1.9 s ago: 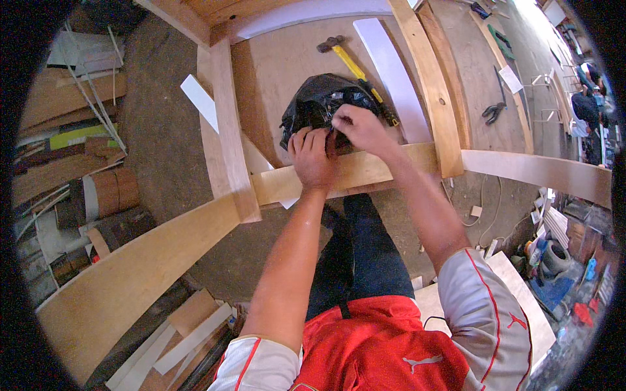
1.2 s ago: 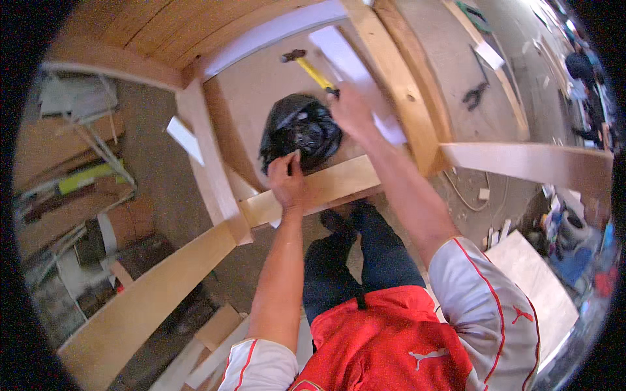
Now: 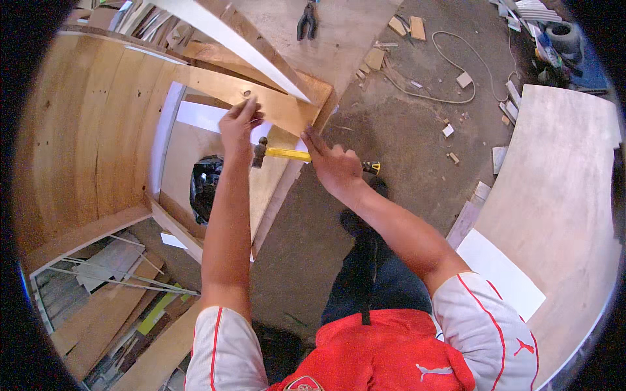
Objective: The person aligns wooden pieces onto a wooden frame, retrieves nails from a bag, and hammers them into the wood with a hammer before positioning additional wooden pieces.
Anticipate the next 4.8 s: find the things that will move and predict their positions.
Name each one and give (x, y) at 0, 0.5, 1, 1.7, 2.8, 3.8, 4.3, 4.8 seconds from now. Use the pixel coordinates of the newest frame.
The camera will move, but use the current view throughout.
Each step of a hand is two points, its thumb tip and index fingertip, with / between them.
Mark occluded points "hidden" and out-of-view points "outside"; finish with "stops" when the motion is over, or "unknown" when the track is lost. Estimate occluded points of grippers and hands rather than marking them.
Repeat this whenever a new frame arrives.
yellow-handled hammer: (301, 155) (302, 164) (364, 151) (337, 111) (335, 105) (331, 109) (334, 107) (358, 118)
small metal nail: (254, 99) (272, 103) (271, 107) (269, 113) (272, 114) (261, 129) (262, 127) (260, 123)
left hand: (252, 100)/(253, 101) (273, 101)/(273, 104) (268, 106)/(261, 111) (273, 110)/(266, 117) (274, 114)/(273, 121) (262, 128)/(259, 130) (262, 124)/(259, 128) (260, 118)/(261, 127)
right hand: (324, 158)/(308, 134) (322, 163)/(306, 140) (377, 167)/(381, 156) (358, 128)/(347, 103) (354, 128)/(343, 102) (353, 130)/(339, 102) (353, 128)/(339, 100) (371, 139)/(364, 111)

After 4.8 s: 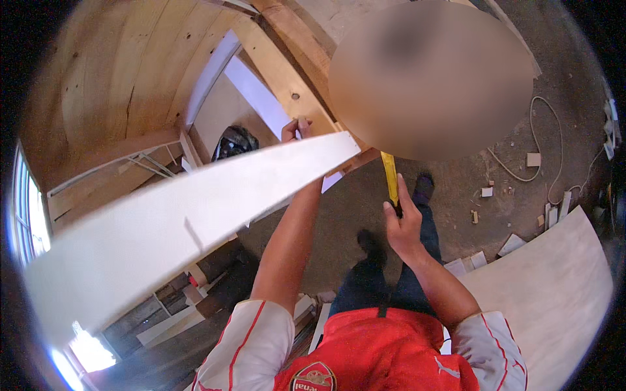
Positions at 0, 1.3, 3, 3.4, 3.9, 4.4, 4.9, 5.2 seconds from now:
yellow-handled hammer: (390, 176) (264, 263) (276, 260) (264, 246) (261, 239) (266, 154) (248, 101) (244, 120)
left hand: (301, 119)/(300, 122) (261, 261)/(267, 261) (225, 206)/(231, 203) (234, 202)/(235, 199) (240, 204)/(242, 194) (231, 210)/(237, 199) (223, 226)/(228, 215) (224, 222)/(231, 210)
right hand: (389, 204)/(399, 175) (273, 267)/(273, 265) (282, 265)/(284, 263) (270, 249)/(276, 242) (265, 241)/(272, 233) (281, 164)/(285, 152) (260, 108)/(259, 93) (261, 207)/(243, 187)

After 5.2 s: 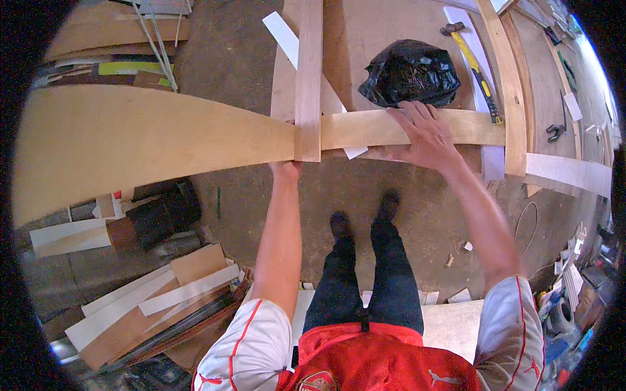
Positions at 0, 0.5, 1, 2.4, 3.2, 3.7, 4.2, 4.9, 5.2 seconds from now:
short light wooden plank: (411, 127) (410, 139) (411, 143) (415, 147) (429, 176) (429, 205) (428, 206) (399, 183) (409, 163)
left hand: (271, 130)/(286, 122) (268, 128)/(281, 120) (264, 129)/(281, 119) (265, 130)/(282, 119) (267, 123)/(281, 116) (266, 124)/(280, 116) (269, 118)/(280, 111) (259, 112)/(273, 106) (261, 112)/(276, 105)
right hand: (393, 148)/(396, 111) (389, 156)/(386, 118) (389, 162)/(386, 124) (392, 161)/(387, 127) (403, 186)/(395, 156) (420, 214)/(418, 188) (432, 203)/(438, 199) (439, 179)/(441, 178) (453, 163)/(451, 164)

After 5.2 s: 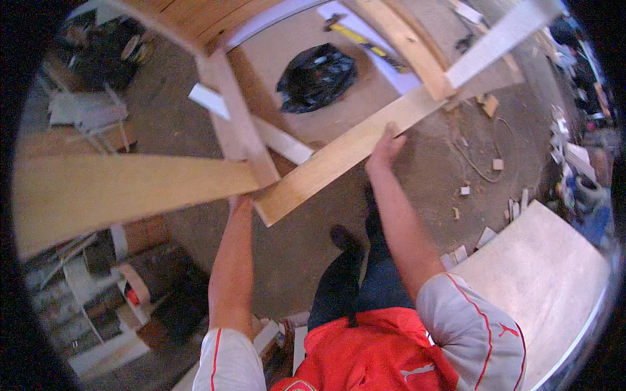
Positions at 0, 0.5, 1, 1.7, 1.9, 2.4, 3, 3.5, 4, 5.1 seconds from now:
short light wooden plank: (355, 147) (358, 140) (356, 135) (344, 126) (343, 128) (343, 129) (343, 127) (342, 126) (338, 129) (330, 133)
left hand: (221, 171)/(230, 161) (228, 166)/(235, 156) (223, 170)/(231, 159) (230, 174)/(240, 164) (228, 174)/(238, 163) (228, 169)/(234, 160) (228, 164)/(231, 157) (234, 172)/(243, 160) (243, 177)/(246, 173) (259, 182)/(267, 181)
right hand: (389, 125)/(391, 127) (394, 118)/(392, 121) (402, 123)/(396, 126) (314, 160)/(315, 129) (300, 178)/(284, 153) (301, 172)/(289, 152) (310, 165)/(295, 146) (315, 164)/(290, 136) (310, 165)/(287, 132) (289, 168)/(274, 140)

